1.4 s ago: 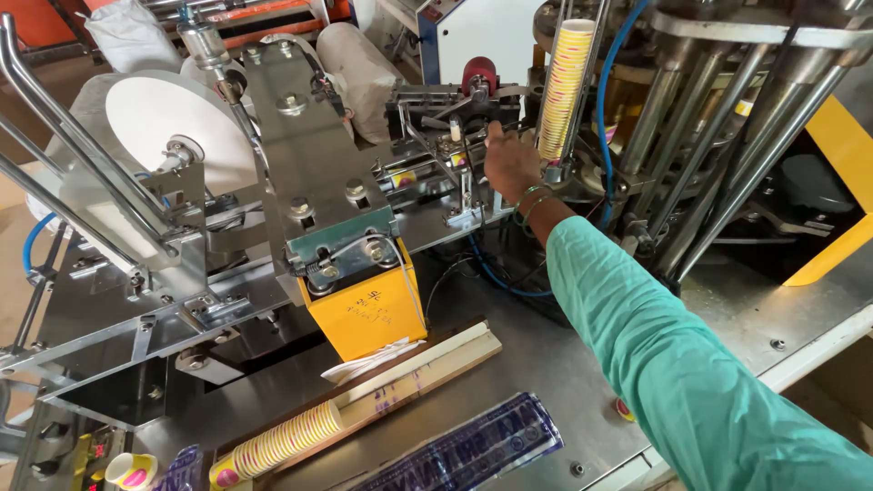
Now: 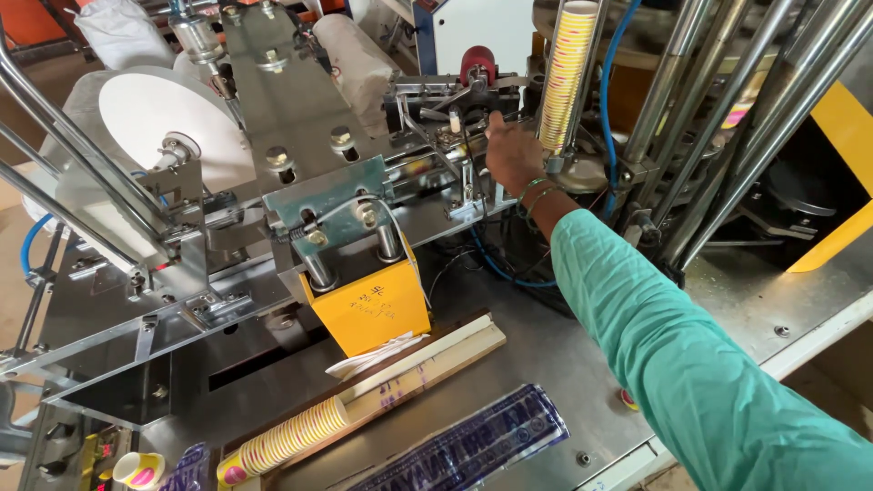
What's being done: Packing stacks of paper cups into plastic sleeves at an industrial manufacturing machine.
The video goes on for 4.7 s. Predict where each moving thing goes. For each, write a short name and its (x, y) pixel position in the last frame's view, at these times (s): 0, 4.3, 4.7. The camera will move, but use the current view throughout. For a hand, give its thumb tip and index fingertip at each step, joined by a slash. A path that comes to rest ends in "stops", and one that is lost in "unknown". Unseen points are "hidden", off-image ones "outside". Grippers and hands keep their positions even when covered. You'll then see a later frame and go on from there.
tall stack of yellow paper cups: (566, 76) (573, 58) outside
right hand: (490, 135)/(497, 129) (532, 137)/(590, 105) outside

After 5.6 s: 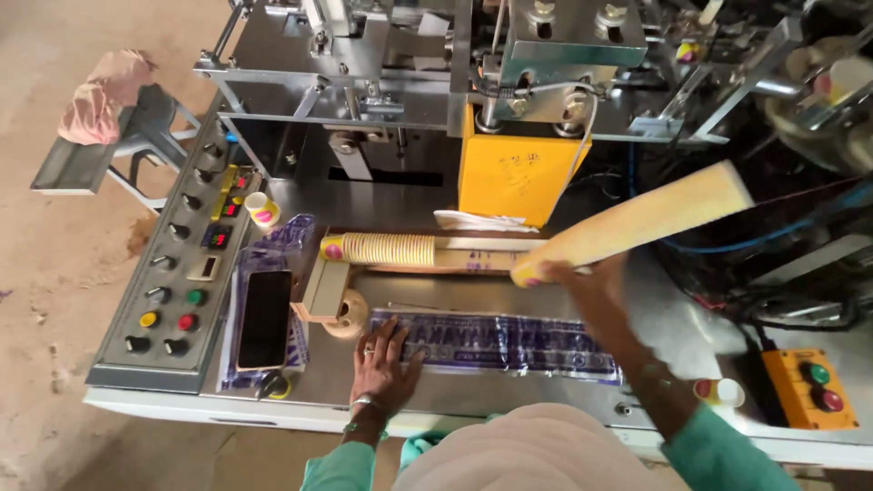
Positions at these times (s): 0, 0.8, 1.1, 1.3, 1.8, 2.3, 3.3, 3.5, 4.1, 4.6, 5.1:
tall stack of yellow paper cups: (632, 225) (489, 252) (476, 251) (475, 253) (488, 251) (492, 255) (541, 251) stops
clear plastic sleeve with purple print: (494, 344) (494, 344) (494, 344) (494, 344) (494, 344) (494, 344) (498, 333) (503, 334) (490, 337) (472, 336) (479, 321)
left hand: (419, 357)/(402, 329) (416, 353)/(400, 328) (414, 351)/(398, 326) (412, 351)/(396, 328) (415, 352)/(400, 326) (417, 356)/(401, 329) (420, 352)/(413, 338) (420, 351)/(415, 344) (412, 356)/(408, 347) (413, 364)/(411, 342) (397, 305)/(411, 290)
right hand: (547, 265)/(561, 245) (578, 254)/(583, 243) (536, 265)/(560, 238) (532, 265)/(547, 238) (496, 270)/(496, 240) (477, 267)/(481, 242) (548, 366)/(558, 354) (547, 360)/(557, 358) (542, 357)/(551, 357) (518, 343)/(534, 347) (547, 354)/(557, 315)

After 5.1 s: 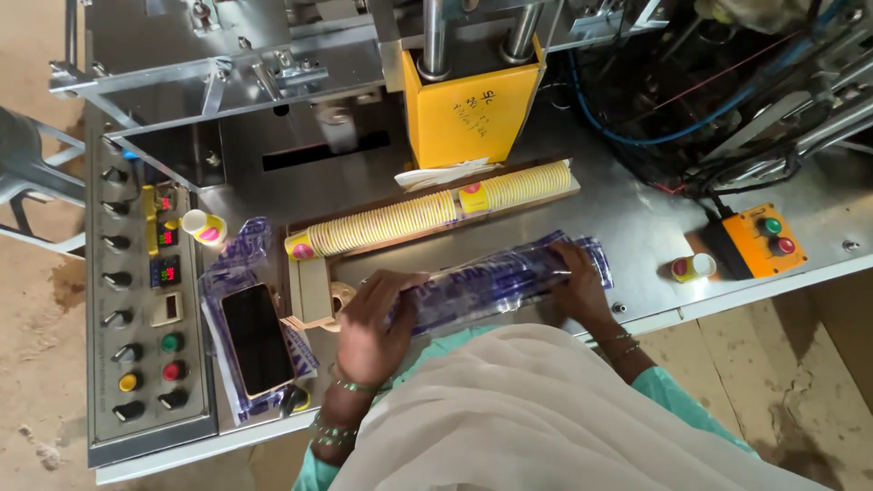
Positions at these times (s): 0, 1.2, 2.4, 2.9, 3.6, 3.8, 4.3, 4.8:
clear plastic sleeve with purple print: (488, 282) (648, 196) hidden (512, 303) (480, 318) (471, 315) (481, 326) (409, 286)
left hand: (410, 298)/(421, 280) (488, 301)/(473, 248) (480, 319)/(476, 274) (483, 316)/(454, 240) (430, 289)/(415, 305) (460, 305)/(440, 312) (471, 306)/(476, 287) (332, 263)/(339, 259)
right hand: (549, 286)/(550, 246) (782, 160)/(783, 166) unknown

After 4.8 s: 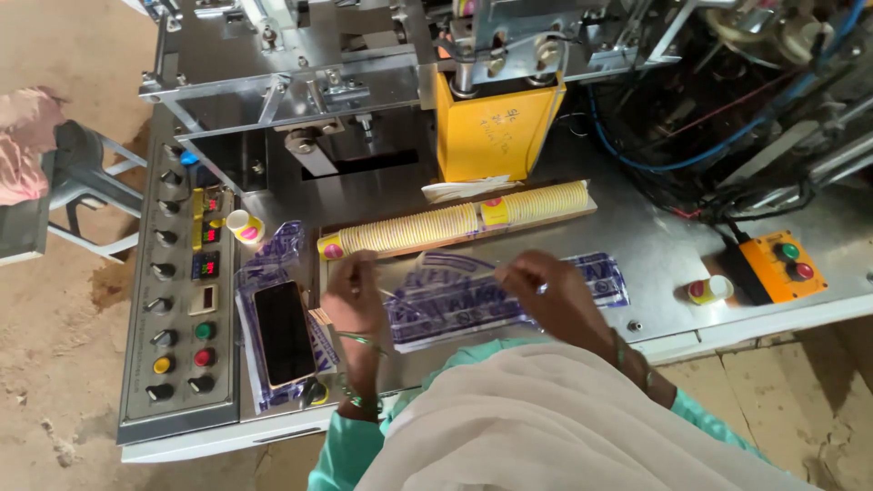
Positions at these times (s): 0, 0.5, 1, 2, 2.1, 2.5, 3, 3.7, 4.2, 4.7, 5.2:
stack of yellow paper cups: (398, 233) (398, 233) (398, 233) (408, 245) (418, 245) (492, 277) (499, 309) (506, 309) (476, 260) (514, 280) (565, 291)
clear plastic sleeve with purple print: (443, 284) (434, 316) (436, 305) (422, 311) (420, 312) (442, 293) (445, 256) (491, 300) (491, 272) (520, 265) (554, 270)
left hand: (371, 262)/(378, 259) (390, 265)/(388, 267) (399, 252)/(394, 252) (376, 261)/(367, 269) (383, 262)/(375, 267) (444, 244)/(447, 232) (422, 164)/(418, 154) (521, 308)/(519, 301) (576, 361)/(599, 338) (519, 286)/(506, 227) (510, 272)/(517, 243)
right hand: (499, 284)/(507, 285) (490, 238)/(480, 224) (493, 229)/(484, 217) (482, 243)/(484, 240) (479, 244)/(479, 235) (464, 228)/(455, 184) (472, 273)/(448, 214) (544, 327)/(523, 269) (535, 270)/(521, 251) (537, 260)/(534, 282) (611, 195)/(593, 204)

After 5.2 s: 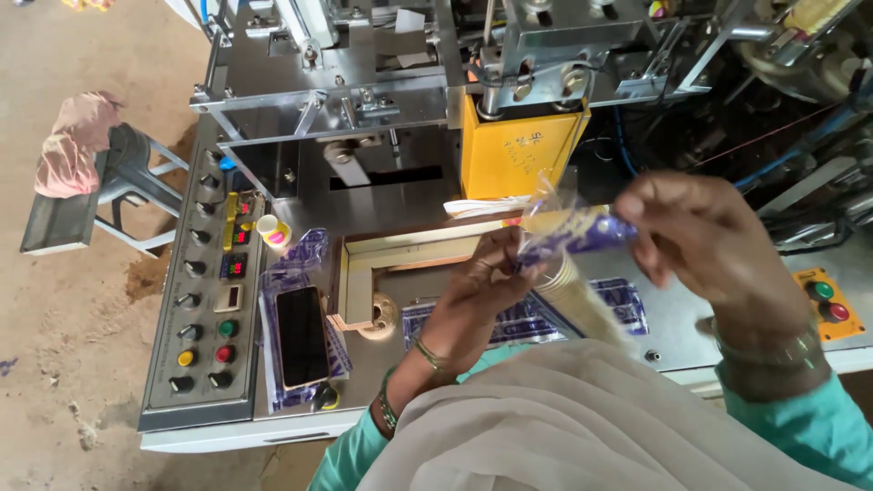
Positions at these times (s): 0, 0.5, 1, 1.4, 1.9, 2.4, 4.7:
stack of yellow paper cups: (580, 300) (592, 226) (521, 294) (518, 308) (505, 318) (526, 296) hidden
clear plastic sleeve with purple print: (570, 280) (582, 228) (518, 285) (515, 300) (505, 314) (539, 287) hidden
left hand: (526, 278)/(536, 250) (488, 250)/(496, 245) (528, 286)/(513, 265) (494, 283)/(497, 259) (503, 295)/(516, 293) (539, 316)/(530, 272) outside
right hand: (632, 210)/(614, 218) (509, 287)/(510, 287) (534, 268)/(528, 280) (565, 240)/(558, 250) (525, 277)/(515, 260) (602, 214)/(598, 213) unknown

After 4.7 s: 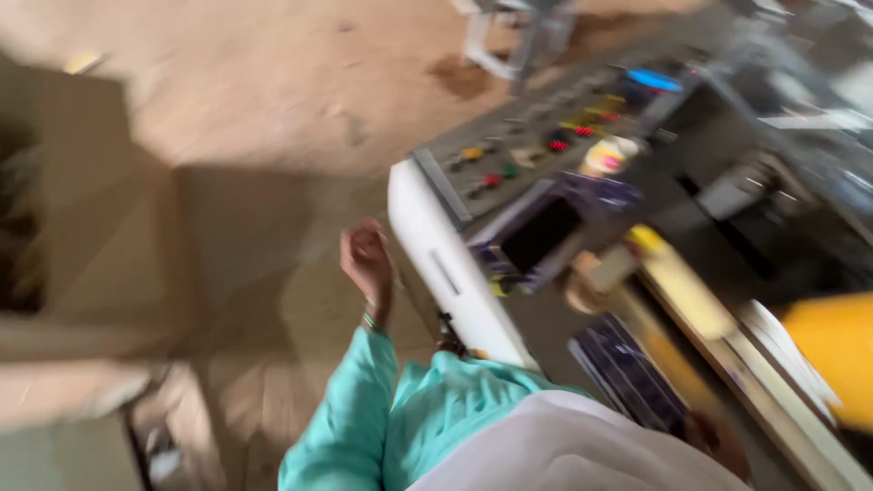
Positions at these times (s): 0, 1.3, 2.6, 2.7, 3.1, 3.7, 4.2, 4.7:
clear plastic sleeve with purple print: hidden (700, 449) (687, 439) (692, 441) (702, 434) (744, 433) (753, 438) (753, 437)
left hand: (370, 226)/(371, 233) (611, 366)/(612, 353) (588, 348)/(578, 335) (596, 351)/(579, 340) (630, 355)/(607, 346) (702, 402)/(706, 396) (705, 418)/(723, 409) (702, 410)/(718, 405)

